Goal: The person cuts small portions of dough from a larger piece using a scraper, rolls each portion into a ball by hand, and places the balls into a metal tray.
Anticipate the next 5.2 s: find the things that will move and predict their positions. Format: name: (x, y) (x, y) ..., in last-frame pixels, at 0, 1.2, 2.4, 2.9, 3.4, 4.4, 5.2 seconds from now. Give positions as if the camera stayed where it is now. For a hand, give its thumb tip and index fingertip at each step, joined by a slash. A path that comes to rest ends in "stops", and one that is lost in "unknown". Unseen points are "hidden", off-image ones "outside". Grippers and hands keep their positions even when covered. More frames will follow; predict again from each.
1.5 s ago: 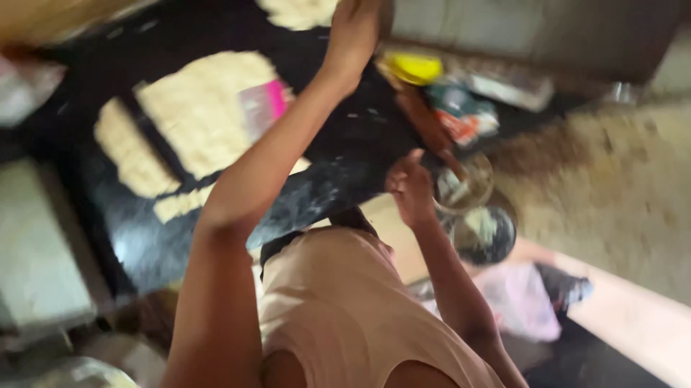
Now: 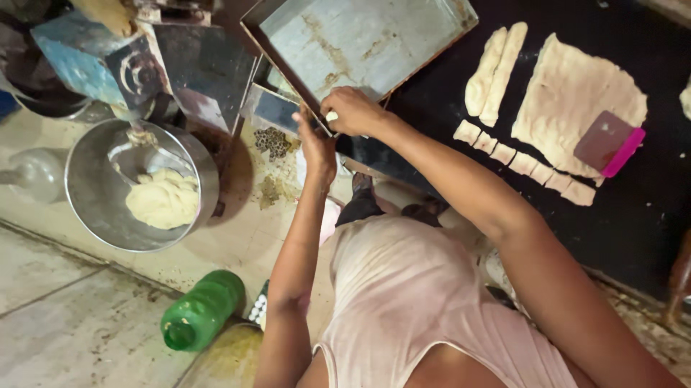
small dough portion: (331, 115) (355, 115) stops
small dough portion: (466, 133) (501, 117) (531, 112) (466, 122) (350, 108) (343, 109) (343, 109)
small dough portion: (485, 143) (485, 143) (485, 143) (485, 143) (485, 143) hidden (338, 168)
left hand: (296, 118)/(310, 105) (512, 123)/(514, 113) (551, 114)/(549, 99) (478, 131)/(488, 113) (328, 111)/(314, 83) (455, 132)/(460, 122) (362, 183)/(349, 162)
right hand: (330, 119)/(322, 110) (535, 143)/(538, 129) (565, 124)/(571, 112) (495, 136)/(504, 110) (367, 115)/(360, 103) (504, 140)/(508, 127) (454, 155)/(453, 142)

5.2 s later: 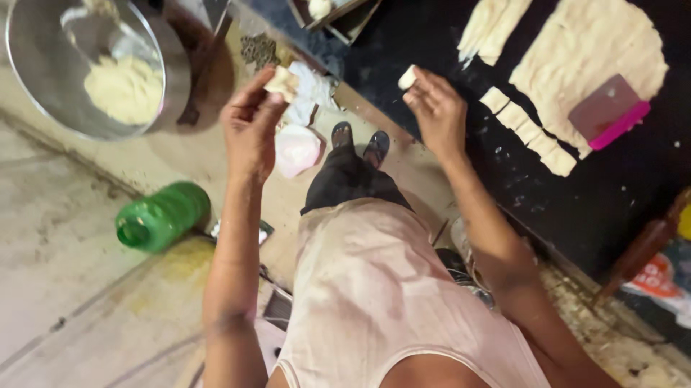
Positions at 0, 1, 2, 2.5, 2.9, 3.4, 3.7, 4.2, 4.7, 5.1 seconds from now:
small dough portion: (282, 83) (176, 93) (42, 78) (72, 143) (87, 120) (143, 13) (232, 49) (379, 104) (411, 122) (436, 112)
left hand: (285, 97)/(276, 69) (131, 96)/(130, 77) outside (28, 127)/(37, 128) (43, 103)/(41, 99) (100, 6)/outside (211, 57)/(199, 14) (368, 121)/(384, 93) (419, 134)/(430, 109) (449, 123)/(454, 100)
right hand: (407, 97)/(410, 81) (138, 116)/(109, 83) unknown

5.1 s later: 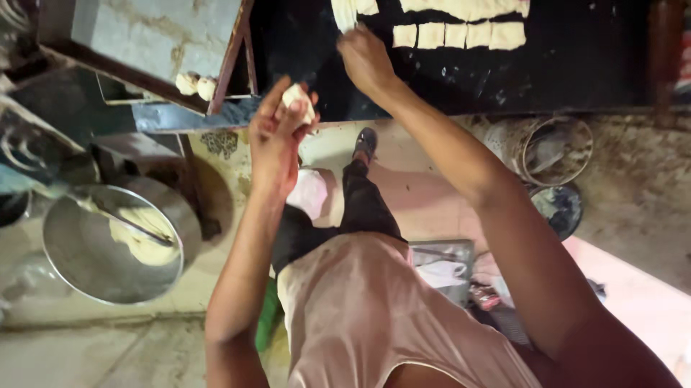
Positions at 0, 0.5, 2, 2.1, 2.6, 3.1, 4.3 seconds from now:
small dough portion: (298, 103) (324, 99) hidden (166, 129) stops
small dough portion: (405, 36) (405, 36) (365, 81) (370, 77) (279, 48) (306, 63) (182, 90)
left hand: (298, 108)/(290, 84) (320, 108)/(321, 85) (150, 98)/(136, 81) (205, 91)/(194, 73) (284, 52)/(276, 40) (315, 67)/(302, 39) (181, 108)/(172, 77)
right hand: (347, 55)/(345, 56) (333, 116)/(327, 105) (361, 71)/(366, 61) (362, 86)/(371, 74) (317, 77)/(317, 76) (318, 63)/(312, 58) (197, 121)/(174, 117)

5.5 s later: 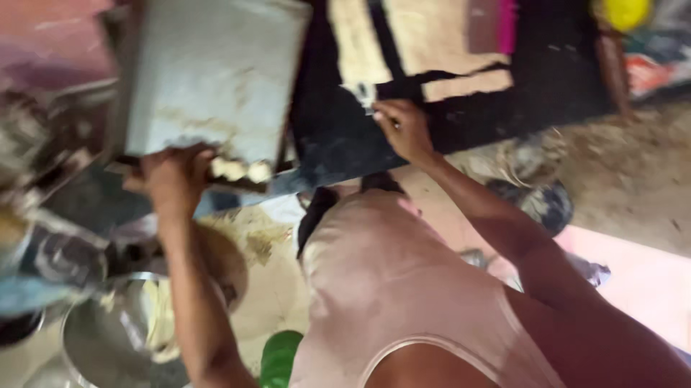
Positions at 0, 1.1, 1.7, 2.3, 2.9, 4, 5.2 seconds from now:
small dough portion: (435, 91) (417, 110) (350, 142) (272, 178) (228, 158) (225, 178) (225, 178)
small dough portion: (457, 87) (457, 87) (457, 87) (457, 87) (457, 87) (379, 143) (404, 129)
left hand: (207, 154)/(206, 147) (436, 124)/(434, 112) (357, 144)/(348, 147) (277, 180)/(261, 163) (195, 199)/(160, 185) (388, 148)/(381, 142) (416, 141)/(413, 135)
right hand: (376, 114)/(376, 102) (443, 110)/(432, 98) (365, 144)/(355, 139) (287, 188)/(269, 173) (226, 157)/(218, 152) (428, 108)/(425, 107) (432, 137)/(427, 130)

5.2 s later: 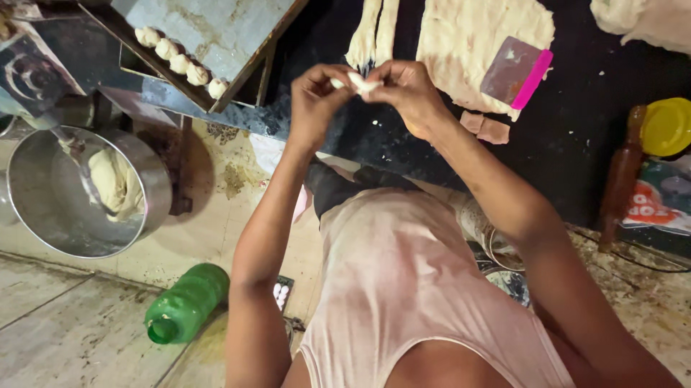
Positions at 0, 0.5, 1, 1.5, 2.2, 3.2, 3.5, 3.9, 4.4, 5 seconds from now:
small dough portion: (357, 84) (312, 75) (253, 74) outside (166, 43) stops
small dough portion: (472, 123) (472, 123) (472, 123) (472, 123) (472, 123) (394, 126) (384, 135) (349, 109) (338, 88) (382, 85)
left hand: (355, 95)/(352, 85) (314, 83)/(307, 74) (258, 84)/(269, 61) (95, 87)/(65, 74) (191, 56)/(189, 42) (396, 137)/(401, 123) (394, 149)/(389, 138) (352, 120)/(347, 102) (340, 97)/(338, 75) (385, 90)/(386, 75)
right hand: (372, 99)/(372, 91) (321, 76)/(313, 62) (261, 73)/(257, 45) (153, 15)/outside (346, 96)/(344, 85) (412, 150)/(410, 137) (401, 137)/(394, 126) (410, 100)/(404, 88) (396, 78)/(389, 70) (416, 103)/(419, 96)

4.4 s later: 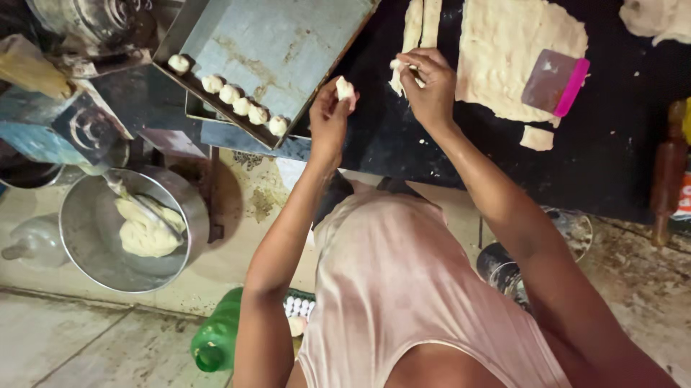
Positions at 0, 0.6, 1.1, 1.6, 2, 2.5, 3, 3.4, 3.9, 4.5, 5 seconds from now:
pink-handled dough scraper: (555, 83) (555, 83) (555, 83) (555, 83) (555, 83) (555, 83) (555, 83) (555, 83) (555, 83) (555, 83) (528, 125)
small dough portion: (344, 91) (388, 82) (414, 92) (389, 95) (335, 112) (178, 86) (215, 96) stops
small dough portion: (537, 138) (537, 138) (537, 138) (537, 138) (537, 138) (537, 138) (537, 138) (537, 138) (475, 160) (440, 148) (441, 149)
left hand: (348, 98)/(345, 78) (390, 87)/(390, 73) (408, 91)/(409, 78) (379, 101)/(380, 81) (340, 130)/(341, 96) (193, 164)/(162, 159) (200, 131)/(176, 112) (235, 97)/(202, 65) (506, 185)/(506, 150) (462, 163)/(455, 151) (461, 160)/(455, 157)
right hand: (400, 73)/(393, 66) (422, 95)/(424, 87) (425, 111)/(424, 98) (404, 125)/(402, 99) (334, 116)/(327, 69) (191, 85)/(167, 71) (211, 69)/(207, 59) (455, 117)/(453, 114) (517, 179)/(523, 158) (586, 129)/(605, 111) (556, 148)/(584, 122)

